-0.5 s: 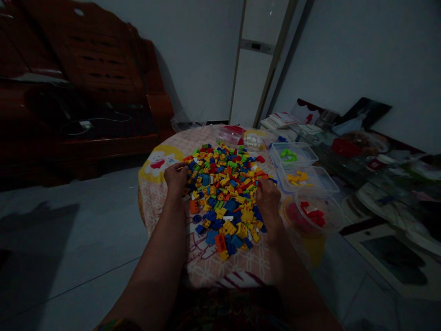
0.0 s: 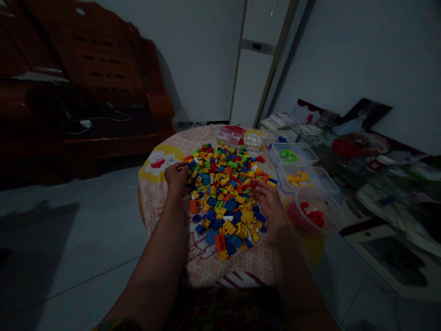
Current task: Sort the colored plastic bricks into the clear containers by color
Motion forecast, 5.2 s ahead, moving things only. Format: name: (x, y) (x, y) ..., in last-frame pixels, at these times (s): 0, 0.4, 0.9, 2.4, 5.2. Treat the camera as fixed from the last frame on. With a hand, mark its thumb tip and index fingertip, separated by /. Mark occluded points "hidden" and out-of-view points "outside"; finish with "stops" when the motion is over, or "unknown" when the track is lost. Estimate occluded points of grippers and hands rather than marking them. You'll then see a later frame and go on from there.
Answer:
thin red brick: (253, 185) (254, 186) (257, 184) (242, 186) (266, 187)
left hand: (187, 168)/(187, 164) (187, 168)/(187, 164) (186, 168)/(186, 164) (243, 187)/(242, 186) (178, 169)/(178, 165)
right hand: (255, 189)/(255, 182) (254, 189)/(251, 185) (256, 188)/(251, 184) (248, 188)/(242, 187) (265, 189)/(262, 190)

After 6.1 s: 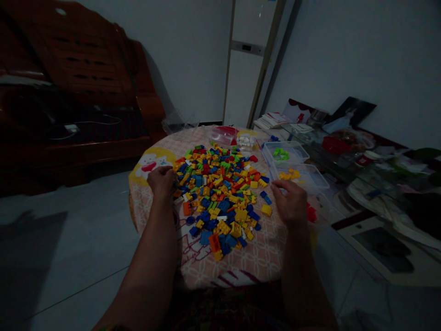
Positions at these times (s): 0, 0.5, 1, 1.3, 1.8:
small red brick: hidden hidden (239, 187) (246, 185) (289, 184)
right hand: (274, 186)/(270, 186) (240, 190)/(235, 189) (239, 190)/(236, 189) (245, 188)/(242, 187) (293, 185)/(289, 184)

